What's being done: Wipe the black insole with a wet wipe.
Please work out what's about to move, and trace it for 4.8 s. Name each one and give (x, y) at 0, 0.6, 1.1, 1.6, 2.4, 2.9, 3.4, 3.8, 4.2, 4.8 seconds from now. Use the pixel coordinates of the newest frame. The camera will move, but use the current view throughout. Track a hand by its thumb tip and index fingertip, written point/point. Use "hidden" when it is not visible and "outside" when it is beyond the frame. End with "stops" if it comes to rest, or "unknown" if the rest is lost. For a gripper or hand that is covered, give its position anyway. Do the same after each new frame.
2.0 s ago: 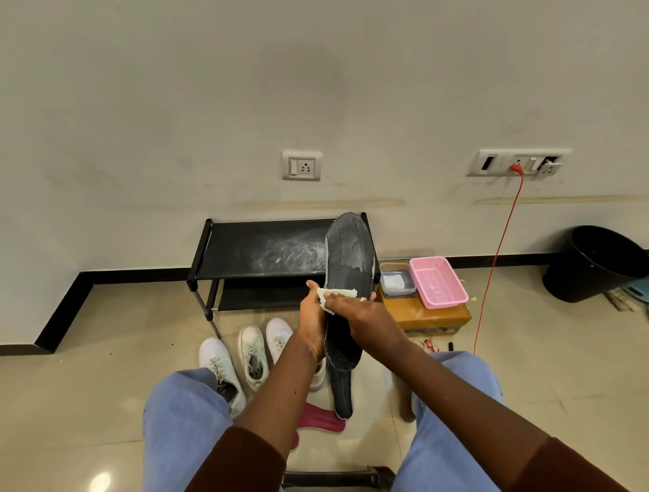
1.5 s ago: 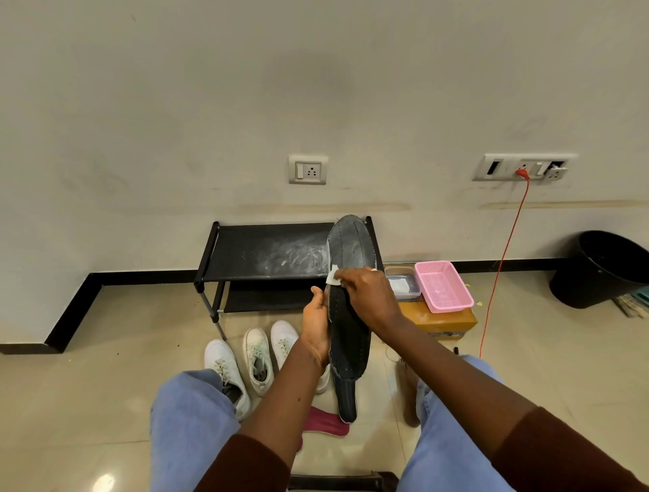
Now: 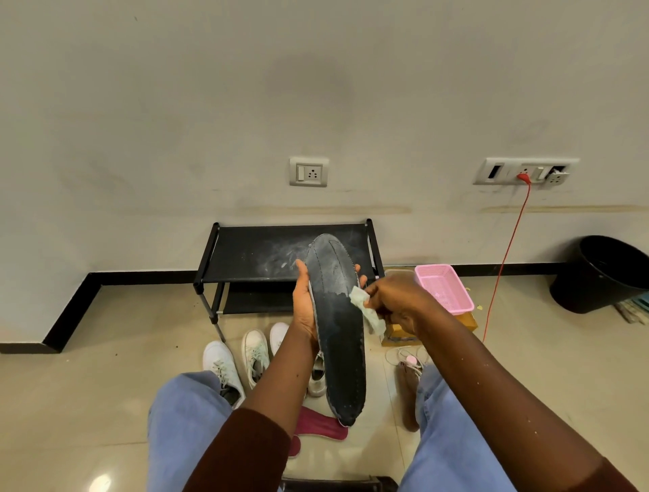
black insole: (339, 325) (351, 339) (350, 347) (353, 350) (353, 351) (351, 357) (355, 354) stops
white wet wipe: (364, 305) (330, 284) (329, 293) (331, 296) (339, 278) (335, 289) (362, 260) (344, 273) (372, 263) (368, 260)
left hand: (304, 264)/(346, 265) (314, 273)/(355, 277) (337, 299)/(346, 296) (336, 299)/(350, 299) (342, 284)/(367, 286) (322, 279)/(367, 289) (334, 279)/(374, 288) (337, 278)/(371, 284) (338, 282)/(376, 291) (339, 281)/(377, 290)
right hand: (365, 301)/(360, 295) (336, 296)/(326, 278) (340, 296)/(328, 291) (344, 299)/(327, 292) (345, 279)/(338, 270) (348, 303)/(330, 289) (368, 276)/(361, 258) (356, 287)/(342, 273) (376, 277)/(371, 260) (377, 274)/(369, 254)

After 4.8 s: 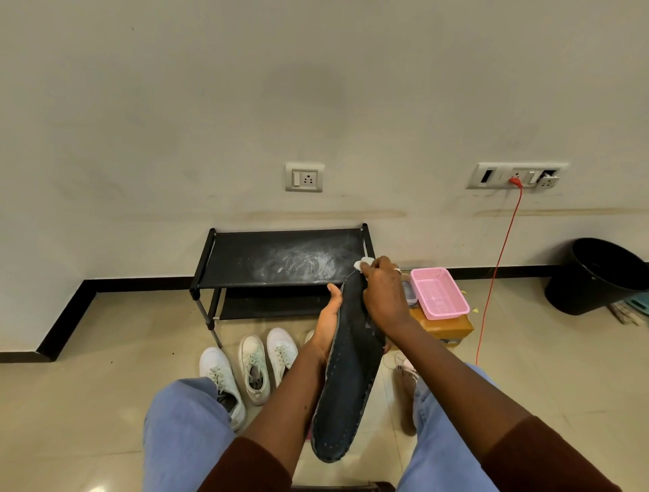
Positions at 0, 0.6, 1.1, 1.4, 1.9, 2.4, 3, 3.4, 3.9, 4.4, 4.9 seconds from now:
black insole: (354, 360) (348, 357) (351, 353) (348, 349) (349, 339) (358, 331) (347, 292) (355, 299) (357, 308) (366, 309) (360, 322)
white wet wipe: (363, 264) (337, 299) (354, 268) (356, 304) (356, 306) (353, 268) (367, 258) (371, 260) (371, 286) (371, 270) (370, 245)
left hand: (334, 285)/(372, 294) (324, 284)/(367, 296) (321, 282)/(360, 291) (317, 277)/(359, 286) (319, 271)/(362, 278) (325, 259)/(366, 263) (322, 229)/(354, 236) (336, 243)/(362, 247) (338, 259)/(357, 260) (348, 285)/(359, 279) (351, 289)/(360, 287)
right hand: (372, 277)/(364, 257) (352, 313)/(335, 300) (364, 274)/(358, 260) (366, 296)/(358, 285) (364, 304)/(358, 284) (358, 263)/(354, 254) (368, 252)/(367, 243) (369, 254)/(372, 247) (365, 282)/(368, 282) (369, 257)/(371, 266) (362, 244)/(364, 245)

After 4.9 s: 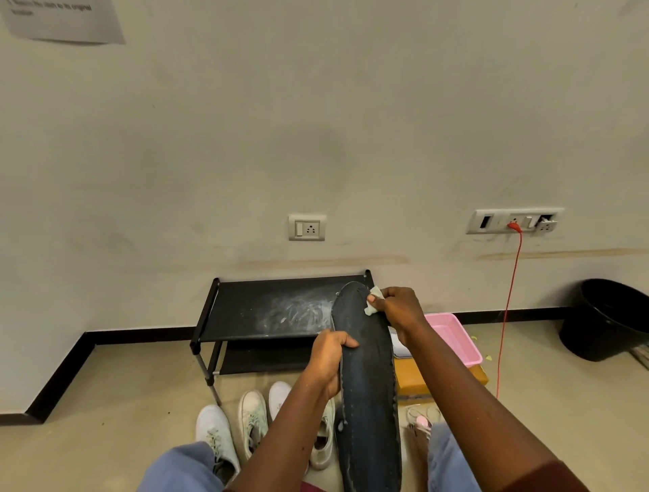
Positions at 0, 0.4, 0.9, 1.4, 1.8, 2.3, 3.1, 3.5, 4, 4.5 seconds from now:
black insole: (366, 385) (374, 380) (367, 368) (366, 385) (370, 382) (373, 389) (349, 372) (342, 378) (352, 366) (348, 381)
white wet wipe: (373, 300) (386, 336) (383, 350) (372, 305) (387, 358) (387, 361) (375, 393) (390, 323) (341, 369) (341, 351)
left hand: (355, 348)/(365, 347) (358, 344)/(367, 340) (348, 335)/(355, 330) (352, 344)/(358, 339) (352, 342)/(360, 338) (353, 350)/(362, 345) (333, 327)/(355, 322) (303, 308)/(356, 315) (307, 311)/(368, 316) (309, 307)/(359, 314)
right hand: (365, 299)/(367, 300) (380, 333)/(382, 337) (378, 341)/(381, 346) (364, 299)/(371, 303) (381, 354)/(383, 355) (378, 345)/(387, 354) (365, 390)/(366, 388) (381, 322)/(384, 312) (343, 391)/(336, 397) (350, 351)/(334, 343)

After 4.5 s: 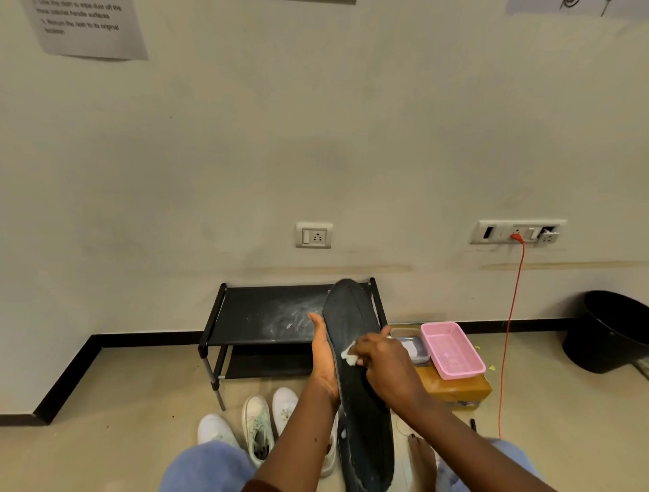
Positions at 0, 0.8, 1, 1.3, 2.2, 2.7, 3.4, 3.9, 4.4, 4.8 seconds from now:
black insole: (356, 383) (359, 390) (360, 387) (360, 387) (352, 355) (359, 365) (364, 369) (352, 348) (357, 354) (354, 345)
white wet wipe: (350, 354) (341, 357) (360, 348) (364, 322) (329, 386) (358, 302) (358, 313) (346, 373) (359, 317) (354, 354)
left hand: (319, 312)/(367, 319) (324, 316)/(366, 326) (328, 313)/(372, 325) (339, 315)/(373, 322) (353, 353)/(357, 361) (363, 329)/(377, 323) (355, 317)/(379, 326) (337, 312)/(365, 313) (330, 312)/(366, 318) (335, 307)/(368, 311)
right hand: (359, 355)/(343, 347) (349, 357)/(337, 349) (365, 342)/(358, 331) (366, 325)/(361, 306) (346, 405)/(329, 389) (369, 307)/(355, 291) (365, 305)/(361, 300) (357, 385)/(341, 377) (365, 320)/(355, 311) (359, 362)/(347, 341)

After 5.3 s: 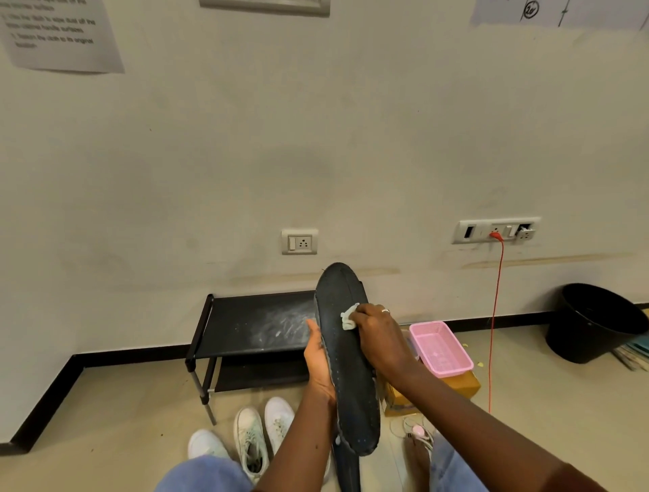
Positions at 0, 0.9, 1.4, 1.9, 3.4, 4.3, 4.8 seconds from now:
black insole: (348, 357) (351, 364) (347, 375) (356, 377) (357, 363) (354, 337) (340, 325)
white wet wipe: (349, 318) (344, 323) (333, 350) (342, 298) (344, 300) (350, 279) (336, 352)
left hand: (333, 322)/(359, 317) (322, 321)/(361, 322) (338, 329)/(360, 329) (333, 318)/(367, 329) (330, 306)/(370, 309) (344, 303)/(372, 313) (322, 299)/(357, 309)
right hand: (355, 321)/(347, 304) (352, 323)/(343, 311) (348, 360)/(333, 350) (350, 308)/(342, 302) (357, 305)/(343, 305) (360, 285)/(348, 282) (325, 382)/(321, 367)

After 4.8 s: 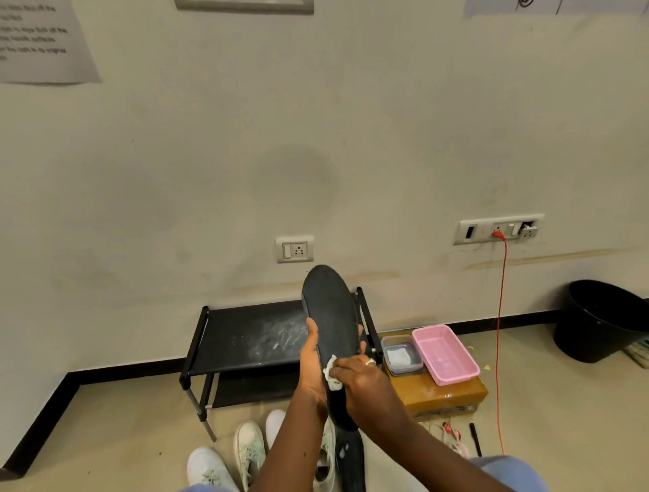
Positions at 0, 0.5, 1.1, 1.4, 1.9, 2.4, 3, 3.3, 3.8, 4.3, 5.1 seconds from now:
black insole: (336, 343) (333, 333) (355, 372) (347, 375) (339, 373) (375, 439) (391, 470) stops
white wet wipe: (332, 373) (334, 338) (345, 315) (337, 325) (344, 426) (385, 444) (401, 479) outside (399, 489) (379, 489) (371, 452)
black insole with pale spots: (350, 458) (350, 458) (350, 458) (350, 458) (350, 458) (350, 458) (350, 458) (350, 458) (350, 458) (355, 473) (350, 449)
left hand: (315, 316)/(354, 324) (313, 330)/(359, 333) (336, 356)/(376, 364) (328, 360)/(369, 368) (320, 363)/(355, 370) (369, 441)/(367, 433) (379, 480)/(387, 479) (381, 486)/(383, 482) (353, 481)/(352, 484) outside (348, 456)/(367, 464)
right hand: (321, 407)/(317, 390) (338, 355)/(330, 343) (353, 321)/(348, 322) (352, 334)/(341, 325) (352, 440)/(342, 429) (386, 443)/(388, 451) (398, 476)/(397, 491) outside (398, 485)/outside (382, 489)/(380, 491) (374, 465)/(367, 456)

